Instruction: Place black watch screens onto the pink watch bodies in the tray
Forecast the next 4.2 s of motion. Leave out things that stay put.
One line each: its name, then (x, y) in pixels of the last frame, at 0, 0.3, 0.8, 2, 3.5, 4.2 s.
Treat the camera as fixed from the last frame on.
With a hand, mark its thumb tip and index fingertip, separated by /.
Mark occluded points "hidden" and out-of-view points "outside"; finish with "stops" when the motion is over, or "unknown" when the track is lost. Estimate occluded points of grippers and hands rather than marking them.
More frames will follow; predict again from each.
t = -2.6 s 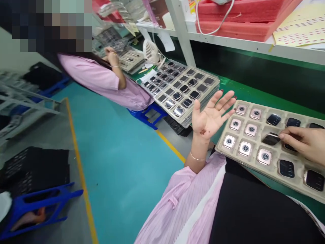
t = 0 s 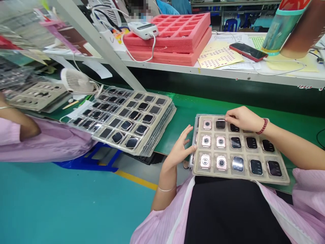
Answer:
left hand: (197, 146)/(194, 127) (179, 140)/(186, 132) (169, 136)/(177, 131) (160, 138)/(171, 128) stops
right hand: (226, 119)/(230, 125) (222, 118)/(231, 124) (227, 133)/(228, 136) (225, 150)/(230, 152) (209, 121)/(215, 126) (212, 122)/(214, 125)

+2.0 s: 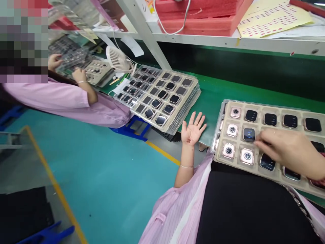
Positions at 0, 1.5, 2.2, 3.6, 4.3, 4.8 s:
left hand: (185, 119)/(195, 111) (185, 120)/(195, 112) (185, 120)/(195, 113) (186, 108)/(191, 102) (189, 114)/(198, 108) unknown
right hand: (257, 144)/(260, 146) (240, 108)/(246, 114) (243, 109)/(245, 113) (237, 127)/(245, 131) (237, 148)/(244, 156) unknown

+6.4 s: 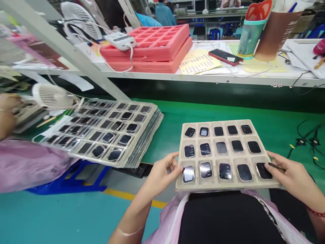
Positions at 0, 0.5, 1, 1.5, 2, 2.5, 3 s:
beige watch tray: (222, 152) (200, 113) stops
clear plastic watch tray: (176, 147) (176, 147) (220, 155) (220, 158) stops
pink smartwatch with black screen: (218, 131) (198, 103) stops
pink smartwatch with black screen: (221, 148) (199, 111) stops
pink smartwatch with black screen: (225, 171) (201, 120) stops
pink smartwatch with black screen: (204, 131) (189, 104) stops
pink smartwatch with black screen: (205, 149) (190, 112) stops
pink smartwatch with black screen: (206, 169) (191, 122) stops
pink smartwatch with black screen: (190, 132) (180, 105) stops
pink smartwatch with black screen: (189, 150) (181, 113) stops
pink smartwatch with black screen: (188, 174) (181, 123) stops
left hand: (183, 165)/(183, 153) (178, 120)/(178, 118) (190, 131)/(191, 128) (178, 123)/(179, 121) (172, 123)/(172, 121) stops
right hand: (265, 164)/(261, 151) (224, 114)/(223, 112) (251, 129)/(249, 131) (251, 128)/(251, 134) (249, 130)/(248, 133) (254, 132)/(251, 134) (259, 147)/(257, 151)

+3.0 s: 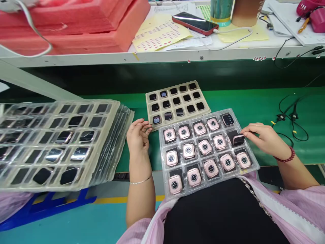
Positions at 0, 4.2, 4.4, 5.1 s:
left hand: (142, 123)/(142, 121) (146, 149)/(140, 127) (151, 149)/(150, 140) (151, 151)/(149, 147)
right hand: (244, 133)/(242, 137) (219, 117)/(221, 122) (216, 117)/(223, 122) (237, 162)/(238, 166)

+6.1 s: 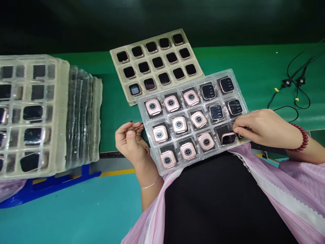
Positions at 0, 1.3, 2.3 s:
right hand: (235, 129)/(243, 134) (198, 85)/(205, 92) (223, 119)/(219, 123)

